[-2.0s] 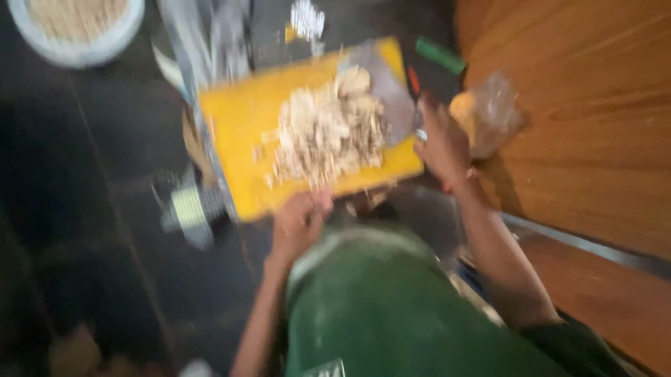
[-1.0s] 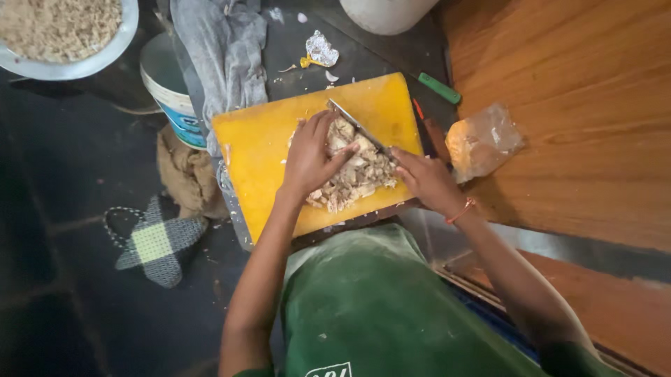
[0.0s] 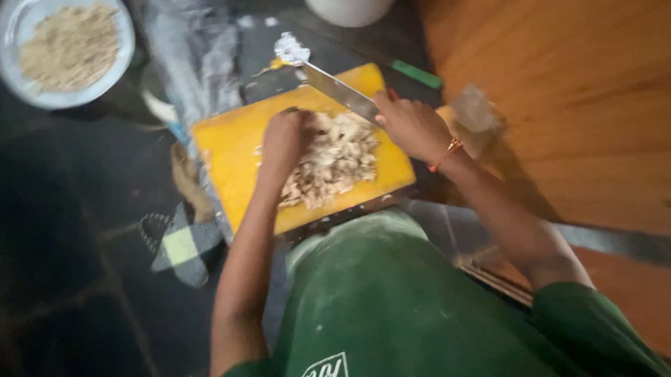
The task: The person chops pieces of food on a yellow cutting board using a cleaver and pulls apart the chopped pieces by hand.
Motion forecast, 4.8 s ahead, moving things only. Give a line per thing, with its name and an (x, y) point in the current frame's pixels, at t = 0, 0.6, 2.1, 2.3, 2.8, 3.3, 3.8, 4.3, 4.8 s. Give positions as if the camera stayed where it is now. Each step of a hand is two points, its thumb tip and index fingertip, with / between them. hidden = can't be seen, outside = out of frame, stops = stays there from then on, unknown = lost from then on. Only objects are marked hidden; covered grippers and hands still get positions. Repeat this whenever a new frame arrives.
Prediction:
steel cleaver: (341, 92) (349, 110) (307, 106) (322, 77) (317, 114) (292, 108) (280, 90) (293, 121) (289, 129)
pile of shredded chicken: (330, 157) (328, 168) (301, 155) (311, 152) (311, 152) (311, 152) (311, 152) (311, 152) (312, 146)
left hand: (311, 134)/(312, 119) (320, 131)/(322, 115) (340, 191)/(337, 172) (310, 196)/(304, 183) (319, 190)/(311, 170) (317, 191)/(308, 171) (286, 193)/(275, 179) (289, 189)/(280, 176) (304, 177)/(297, 165)
right hand: (379, 120)/(386, 107) (377, 140)/(380, 129) (339, 133)/(340, 115) (369, 119)/(375, 108) (349, 140)/(350, 125) (337, 119)/(336, 112) (338, 124)/(345, 115) (334, 140)/(336, 135) (330, 146)/(327, 139)

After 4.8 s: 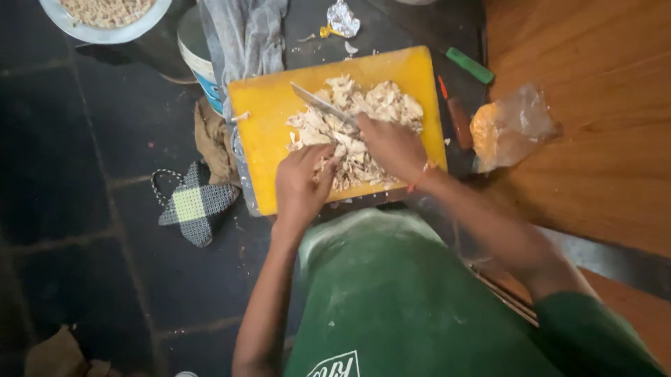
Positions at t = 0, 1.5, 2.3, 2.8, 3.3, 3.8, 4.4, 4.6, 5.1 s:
steel cleaver: (325, 107) (324, 100) (269, 128) (275, 131) (387, 133) (481, 152) (377, 126) (377, 144) (410, 149)
pile of shredded chicken: (351, 130) (359, 143) (359, 143) (359, 143) (359, 143) (359, 143) (385, 171) (379, 166) (389, 176)
left hand: (336, 161)/(331, 148) (318, 157)/(323, 155) (284, 175)/(281, 170) (270, 190)/(263, 193) (240, 172)/(219, 157) (320, 149)/(280, 114) (348, 190)/(310, 162) (346, 169)/(306, 150) (336, 173)/(323, 145)
right hand: (365, 132)/(363, 124) (369, 137)/(374, 124) (305, 165)/(301, 145) (306, 164)/(305, 144) (406, 179)/(413, 159) (486, 190)/(495, 174) (415, 163)/(399, 140) (419, 178)/(392, 158) (463, 186)/(438, 162)

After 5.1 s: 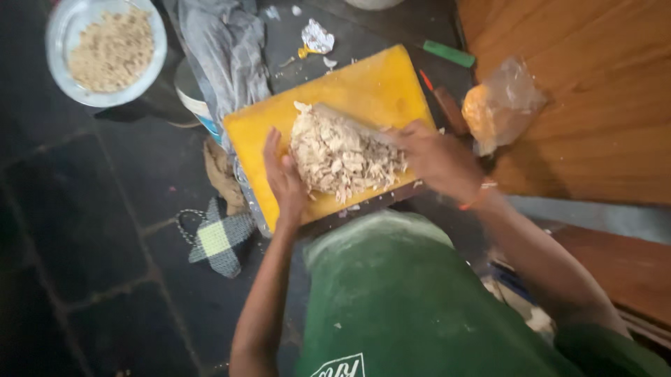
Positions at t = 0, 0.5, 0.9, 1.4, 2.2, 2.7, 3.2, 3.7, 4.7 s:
steel cleaver: (354, 124) (380, 126) (416, 139) (371, 164) (338, 187) (327, 171) (311, 189) (307, 170) (354, 83)
pile of shredded chicken: (341, 153) (353, 163) (347, 156) (325, 154) (330, 152) (326, 144) (328, 147) (326, 136) (324, 134)
left hand: (289, 158)/(278, 134) (356, 119)/(362, 117) (328, 129)/(330, 117) (303, 100)/(309, 91) (331, 120)/(337, 100) (328, 128)/(338, 111) (328, 127)/(339, 110) (305, 117)/(311, 92) (295, 141)/(278, 116)
right hand: (414, 152)/(383, 131) (399, 186)/(396, 153) (424, 198)/(423, 163) (415, 199)/(407, 180) (385, 191)/(379, 181) (369, 161)/(367, 152) (358, 182)/(361, 177) (354, 170)/(356, 163) (380, 126)/(384, 109)

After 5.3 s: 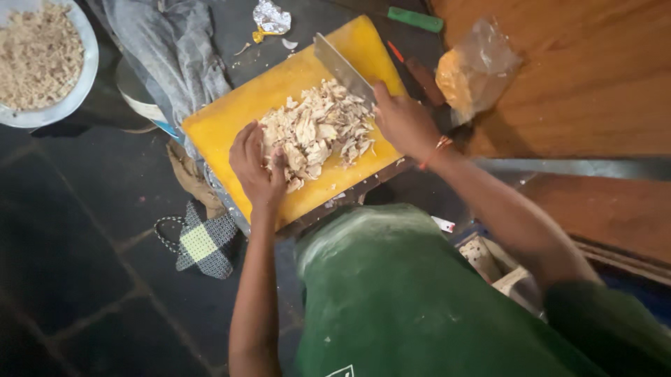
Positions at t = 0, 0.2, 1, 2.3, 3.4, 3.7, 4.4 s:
steel cleaver: (344, 69) (349, 46) (330, 72) (316, 69) (310, 86) (298, 94) (280, 108)
left hand: (279, 148)/(258, 129) (278, 148)/(257, 127) (277, 147)/(256, 128) (289, 157)/(265, 128) (297, 151)/(273, 130) (299, 151)/(276, 130) (287, 157)/(273, 133)
right hand: (375, 106)/(375, 78) (388, 101)/(393, 76) (365, 108)/(363, 86) (369, 113)/(367, 89) (355, 122)/(354, 96) (341, 126)/(336, 106) (324, 129)/(316, 110)

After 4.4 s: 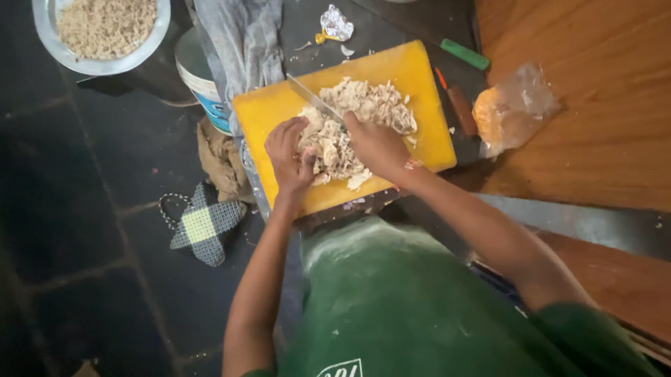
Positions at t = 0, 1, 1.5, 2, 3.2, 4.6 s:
steel cleaver: (316, 101) (322, 92) (328, 81) (335, 95) (419, 100) (414, 96)
left hand: (313, 146)/(303, 122) (308, 145)/(298, 125) (319, 160)/(305, 140) (339, 143)/(343, 139) (308, 128)/(305, 110) (319, 115)/(320, 108)
right hand: (351, 131)/(349, 111) (356, 126)/(358, 112) (365, 122)/(364, 98) (360, 129)/(364, 115) (423, 128)/(448, 95) (363, 114)/(370, 105)

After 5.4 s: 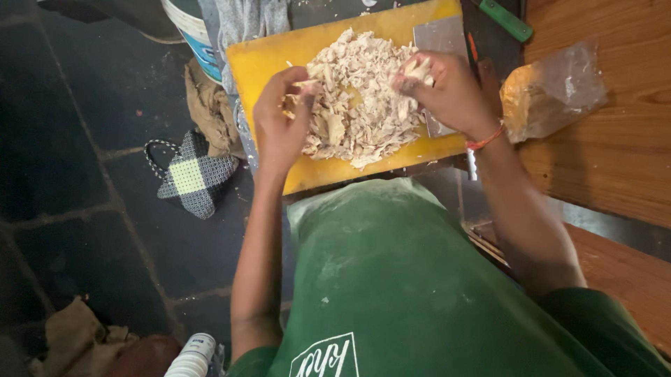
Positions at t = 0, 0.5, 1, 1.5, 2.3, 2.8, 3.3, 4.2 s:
left hand: (312, 89)/(305, 74) (352, 121)/(351, 108) (335, 110)/(346, 97) (319, 105)/(325, 90) (318, 107)/(325, 98) (348, 109)/(331, 43) (343, 102)/(345, 74) (369, 89)/(370, 61)
right hand: (394, 82)/(392, 81) (393, 82)/(386, 73) (373, 102)/(358, 92) (388, 89)/(373, 79) (372, 107)/(381, 107) (355, 110)/(335, 52) (370, 90)/(345, 77) (378, 77)/(376, 61)

